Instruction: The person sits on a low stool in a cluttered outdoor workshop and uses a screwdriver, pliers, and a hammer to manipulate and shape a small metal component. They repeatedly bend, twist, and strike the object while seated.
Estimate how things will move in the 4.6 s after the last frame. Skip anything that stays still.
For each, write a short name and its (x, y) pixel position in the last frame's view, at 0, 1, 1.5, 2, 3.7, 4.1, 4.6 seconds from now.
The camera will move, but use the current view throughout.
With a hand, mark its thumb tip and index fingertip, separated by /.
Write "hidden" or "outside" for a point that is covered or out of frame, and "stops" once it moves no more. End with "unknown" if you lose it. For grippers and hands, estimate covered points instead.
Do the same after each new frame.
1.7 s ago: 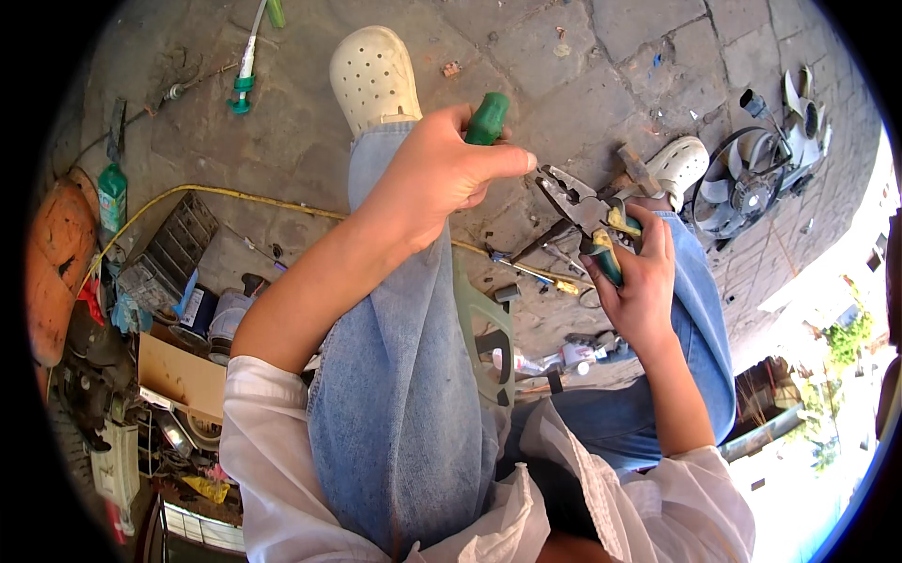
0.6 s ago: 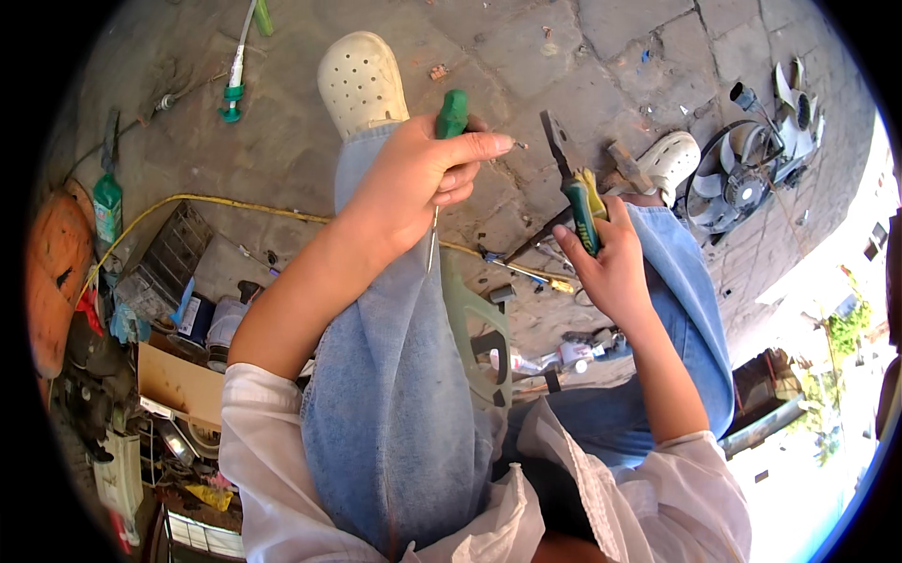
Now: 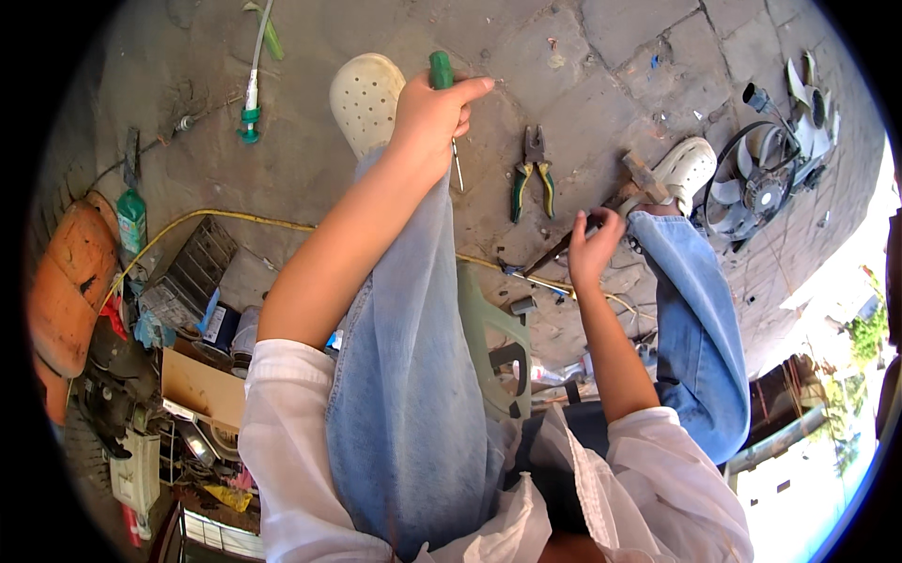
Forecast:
green-handled screwdriver: (443, 80) (380, 23) (348, 79) (354, 80) (480, 34) (435, 82) (413, 87)
dark-handled hammer: (592, 222) (592, 135) (513, 78) (512, 82) (522, 259) stops
small metal component: (499, 82) hidden hidden hidden (544, 45) (501, 89) (497, 90)
left hand: (492, 81)/(471, 79) (403, 14)/(404, 19) (362, 70)/(372, 75) (370, 67)/(380, 76) (525, 47)/(509, 29) (485, 91)/(472, 75) (475, 94)/(464, 78)
right hand: (576, 215)/(596, 214) (594, 164)/(570, 190) (536, 79)/(516, 119) (531, 72)/(518, 113) (560, 63)/(564, 44) (510, 99)/(517, 87) (511, 105)/(518, 79)

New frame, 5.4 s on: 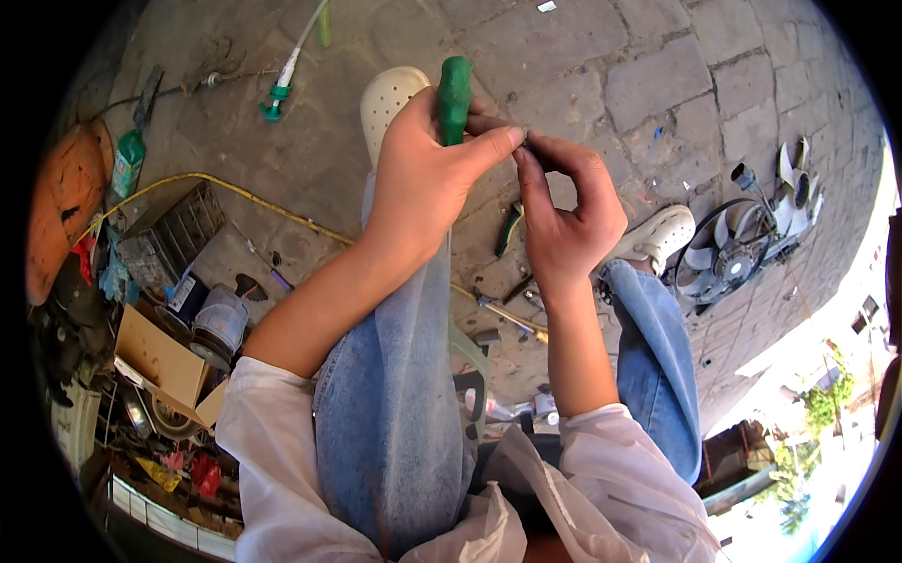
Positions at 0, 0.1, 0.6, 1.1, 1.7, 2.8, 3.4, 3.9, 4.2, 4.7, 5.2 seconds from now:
left hand: (511, 133)/(485, 107) (512, 132)/(489, 114) (500, 131)/(477, 112) (507, 141)/(479, 112) (500, 135)/(472, 113) (507, 134)/(489, 124) (512, 136)/(486, 111) (508, 143)/(486, 115) (504, 144)/(483, 113) (508, 140)/(478, 122) (503, 137)/(486, 126)
right hand: (528, 152)/(542, 140) (523, 152)/(536, 139) (531, 149)/(541, 131) (529, 152)/(538, 135) (522, 155)/(527, 134) (540, 151)/(535, 135) (541, 154)/(549, 131) (539, 145)/(559, 125) (527, 147)/(552, 130) stops

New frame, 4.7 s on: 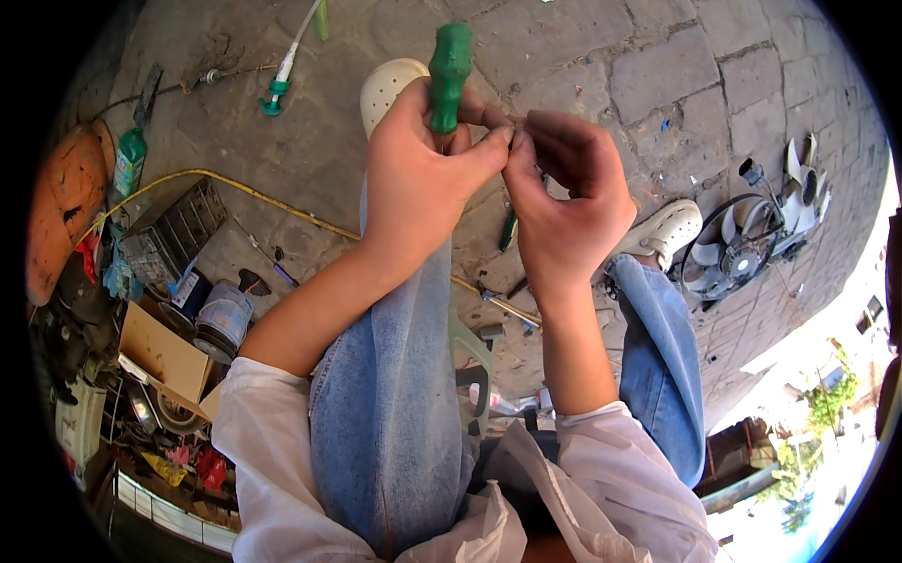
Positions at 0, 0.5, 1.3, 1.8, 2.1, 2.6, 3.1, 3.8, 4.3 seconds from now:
green-handled screwdriver: (447, 99) (443, 100) (453, 99) (460, 101) (464, 104) (437, 93) (435, 92) (425, 91) (426, 94)
small metal component: (514, 128) (519, 125) (524, 130) (529, 146) (530, 146) (525, 133) (526, 133) (516, 123) (515, 126)
left hand: (508, 131)/(477, 113) (503, 128)/(485, 117) (505, 133)/(493, 111) (509, 145)/(499, 113) (508, 146)/(500, 118) (506, 137)/(477, 109) (504, 138)/(477, 107) (500, 126)/(469, 111) (495, 127)/(468, 107)
right hand: (517, 137)/(544, 122) (530, 131)/(548, 117) (525, 148)/(543, 128) (530, 161)/(551, 139) (531, 167)/(555, 139) (535, 147)/(552, 137) (535, 148)/(539, 136) (520, 134)/(538, 127) (522, 131)/(528, 125)

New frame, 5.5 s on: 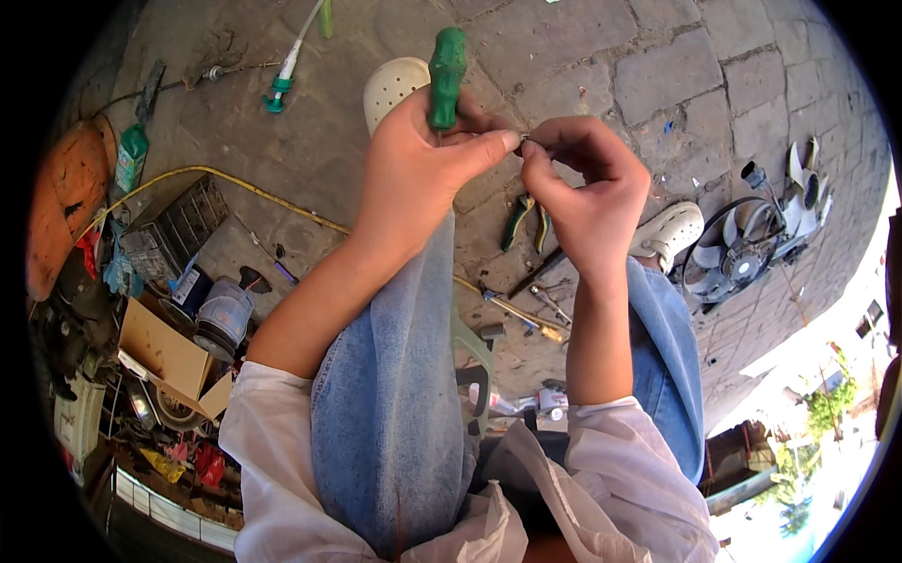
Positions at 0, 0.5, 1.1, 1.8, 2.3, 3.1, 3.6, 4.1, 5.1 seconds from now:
green-handled screwdriver: (444, 97) (442, 94) (448, 96) (443, 95) (446, 93) (444, 94) (440, 93) (510, 112) (568, 143)
small metal component: (523, 138) (519, 132) (525, 137) (525, 135) (524, 135) (525, 133) (525, 135) (538, 167) (541, 98)
left hand: (508, 139)/(483, 114) (502, 136)/(478, 110) (506, 144)/(486, 114) (507, 136)/(479, 108) (507, 149)/(474, 109) (503, 144)/(470, 109) (505, 148)/(475, 112) (528, 173)/(520, 128) (537, 95)/(530, 84)
right hand: (530, 151)/(539, 141) (528, 147)/(537, 135) (532, 146)/(533, 145) (524, 155)/(525, 153) (533, 147)/(536, 133) (533, 145)/(532, 131) (539, 143)/(536, 122) (527, 113)/(545, 86) (564, 148)/(571, 130)

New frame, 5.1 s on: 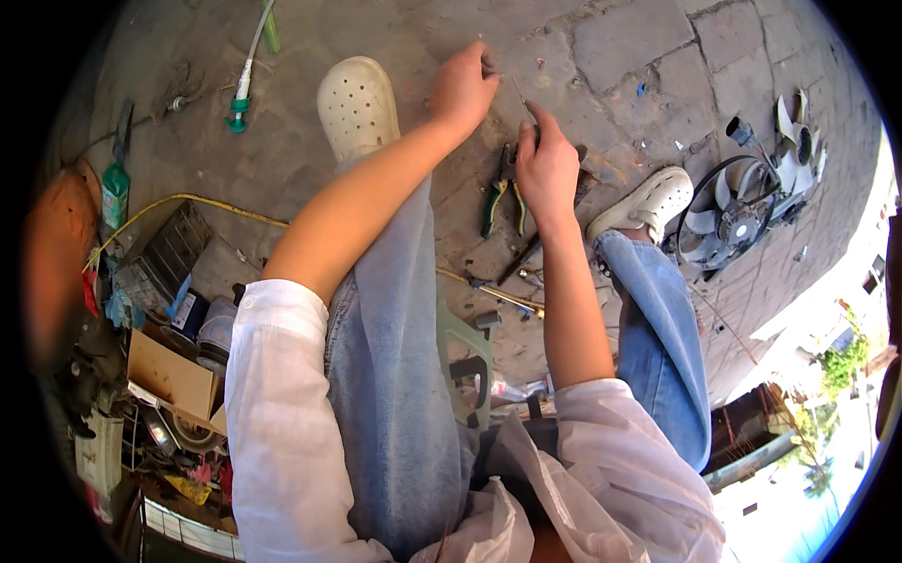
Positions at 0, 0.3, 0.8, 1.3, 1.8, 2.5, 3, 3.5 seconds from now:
green-handled screwdriver: (531, 118) (520, 120) (515, 115) stops
right hand: (527, 124)/(534, 104) (516, 120)/(517, 100) stops

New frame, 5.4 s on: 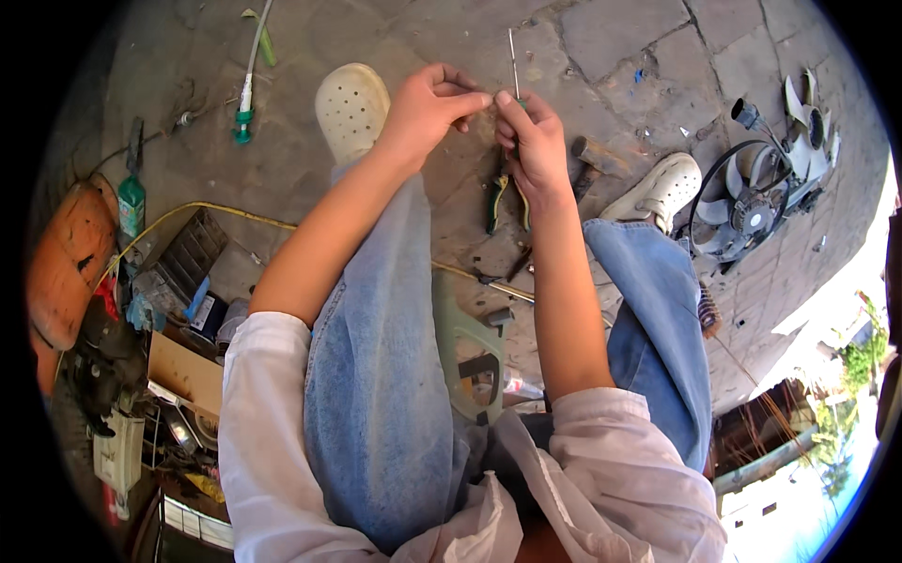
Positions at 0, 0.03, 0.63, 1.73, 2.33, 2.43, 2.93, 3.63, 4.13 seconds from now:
green-handled screwdriver: (519, 101) (520, 101) (548, 123) (559, 137) stops
small metal component: (495, 99) (495, 98) (467, 92) (467, 112) (473, 122) (473, 120) (447, 112) stops
left hand: (483, 97)/(471, 87) (484, 98)/(472, 88) (464, 96)/(445, 91) (461, 108)/(446, 101) (468, 121)/(456, 108) (468, 120)/(456, 107) (443, 113)/(429, 103) stops
right hand: (500, 96)/(495, 98) (504, 97)/(497, 97) (527, 111)/(537, 110) (468, 115)/(475, 114) (477, 125)/(487, 122) (477, 124)/(487, 120) (491, 118)/(497, 113) (512, 107)/(512, 101) (503, 102)/(499, 87)

